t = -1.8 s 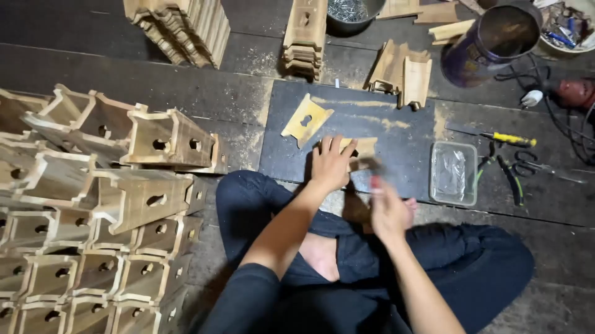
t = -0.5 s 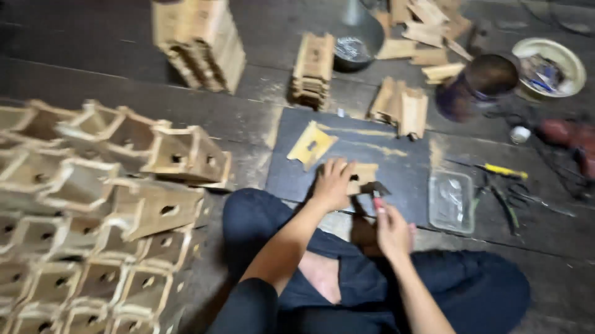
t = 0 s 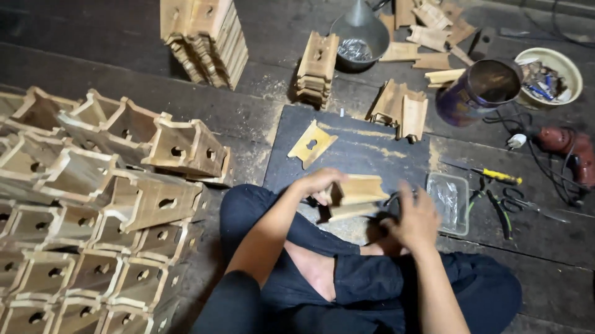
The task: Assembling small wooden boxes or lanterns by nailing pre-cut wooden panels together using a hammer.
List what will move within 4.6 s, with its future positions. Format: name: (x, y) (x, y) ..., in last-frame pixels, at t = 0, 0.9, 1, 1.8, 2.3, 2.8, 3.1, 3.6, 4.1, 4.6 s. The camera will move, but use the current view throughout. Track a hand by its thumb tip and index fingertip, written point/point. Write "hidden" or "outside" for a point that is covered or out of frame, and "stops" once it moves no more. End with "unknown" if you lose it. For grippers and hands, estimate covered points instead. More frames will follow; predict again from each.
claw hammer with red and black handle: (391, 212) (414, 216) stops
yellow wooden panel with keyhole: (311, 144) (304, 145) (318, 145) (365, 184) (358, 179) stops
partly assembled wooden box: (355, 196) (360, 181) (361, 179) (360, 192) (356, 188) stops
left hand: (350, 175)/(345, 177) (305, 143)/(301, 146) (315, 147)/(314, 148) (349, 190)/(379, 180) (358, 200)/(369, 168) (357, 196)/(359, 185) (353, 197)/(356, 188) stops
right hand: (386, 222)/(401, 182) (367, 200)/(393, 177) (352, 202)/(384, 171) (411, 196)/(428, 180) (440, 216)/(438, 216) (439, 200)/(438, 195) (398, 184)/(397, 182) (374, 193)/(375, 194) (384, 192)/(378, 185) (375, 198)/(374, 182)

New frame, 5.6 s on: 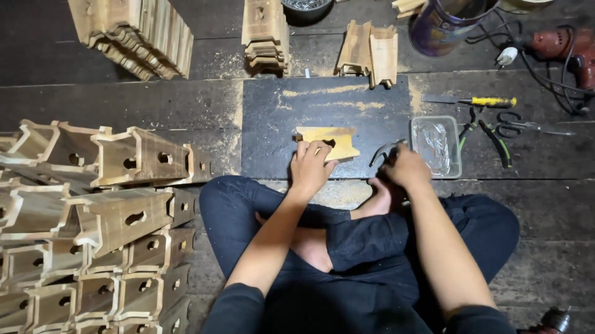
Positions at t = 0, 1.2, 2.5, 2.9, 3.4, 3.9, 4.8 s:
claw hammer with red and black handle: (392, 165) (372, 150) (368, 151) (372, 158) (374, 167) (371, 170) (371, 165)
right hand: (384, 170)/(395, 153) (359, 154)/(370, 143) (355, 151)/(367, 145) (361, 162)/(380, 147) (365, 177)/(373, 163) (363, 176)/(370, 166) (364, 175)/(368, 164)

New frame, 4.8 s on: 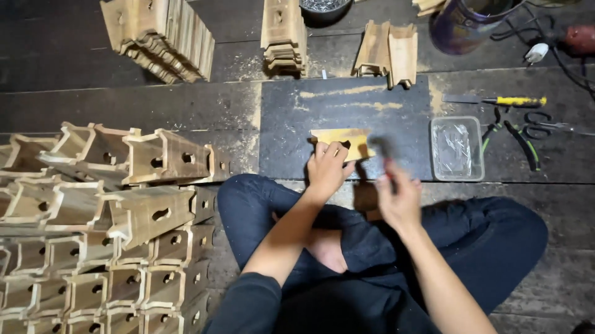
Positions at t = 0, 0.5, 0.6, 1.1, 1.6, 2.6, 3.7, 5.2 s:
claw hammer with red and black handle: (389, 167) (392, 168) (385, 172) (388, 167) (405, 157) (401, 161) stops
yellow wooden panel with keyhole: (343, 145) (343, 144) (343, 144) (342, 143) (328, 147) (347, 138) (358, 145) (360, 140)
partly assembled wooden box: (343, 153) (344, 153) (343, 153) (343, 152) (322, 156) (345, 152) (360, 156) (363, 148)
left hand: (353, 164)/(344, 157) (352, 164)/(344, 156) (353, 164)/(344, 157) (354, 161)/(344, 153) (298, 144)/(297, 134) (332, 129)/(322, 126) (347, 164)/(335, 148) (351, 166)/(338, 157)
right hand: (381, 178)/(385, 166) (383, 176)/(390, 164) (381, 181)/(384, 173) (379, 178)/(387, 169) (398, 172)/(403, 148) (439, 164)/(447, 162) (375, 148)/(373, 146) (350, 160)/(336, 147)

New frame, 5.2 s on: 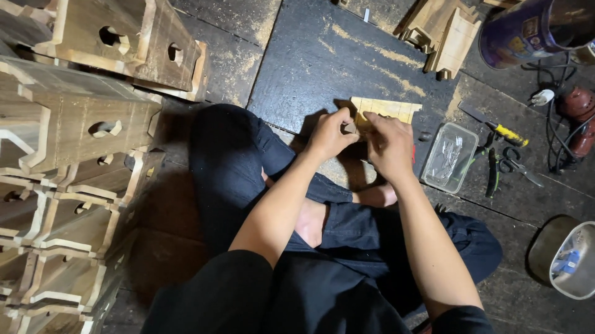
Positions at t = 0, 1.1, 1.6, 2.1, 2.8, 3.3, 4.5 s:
claw hammer with red and black handle: (415, 153) (415, 153) hidden hidden (411, 154) (449, 163) (397, 154)
right hand: (369, 136)/(366, 116) (395, 148)/(406, 129) (397, 150)/(407, 142) (395, 151)/(405, 147) (393, 180)/(411, 164) (450, 180)/(446, 179) (393, 171)/(399, 154)

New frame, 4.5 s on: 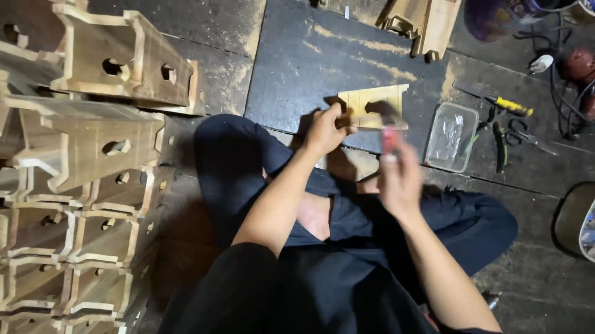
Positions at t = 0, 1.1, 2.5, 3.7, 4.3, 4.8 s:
claw hammer with red and black handle: (389, 139) (377, 140) (374, 143) (400, 163) (369, 181) (369, 181)
left hand: (354, 128)/(342, 120) (345, 128)/(346, 120) (350, 126)/(342, 121) (348, 127)/(335, 115) (381, 136)/(392, 83) (378, 134)/(387, 84)
right hand: (386, 156)/(390, 138) (383, 157)/(383, 138) (383, 158)/(379, 141) (411, 180)/(409, 163) (430, 149)/(431, 142) (429, 149)/(428, 142)

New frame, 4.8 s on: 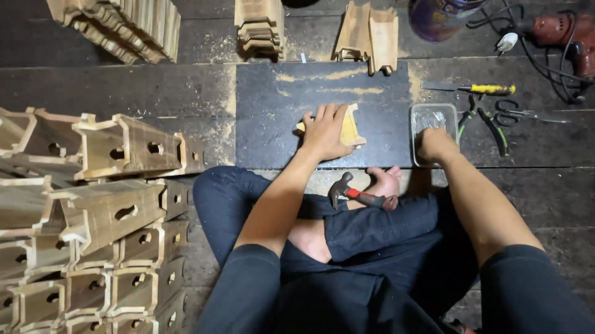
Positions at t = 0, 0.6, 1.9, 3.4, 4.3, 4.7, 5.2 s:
left hand: (350, 151)/(345, 106) (353, 150)/(348, 105) (353, 147)/(350, 112) (345, 145)/(351, 111) (342, 143)/(350, 111) (342, 143)/(350, 111) (350, 153)/(355, 117)
right hand: (418, 152)/(416, 145) (422, 136)/(426, 133) (366, 135)/(357, 134) (360, 143)/(354, 134) (359, 140)/(354, 134) (360, 139)/(353, 135) (384, 131)/(370, 128)

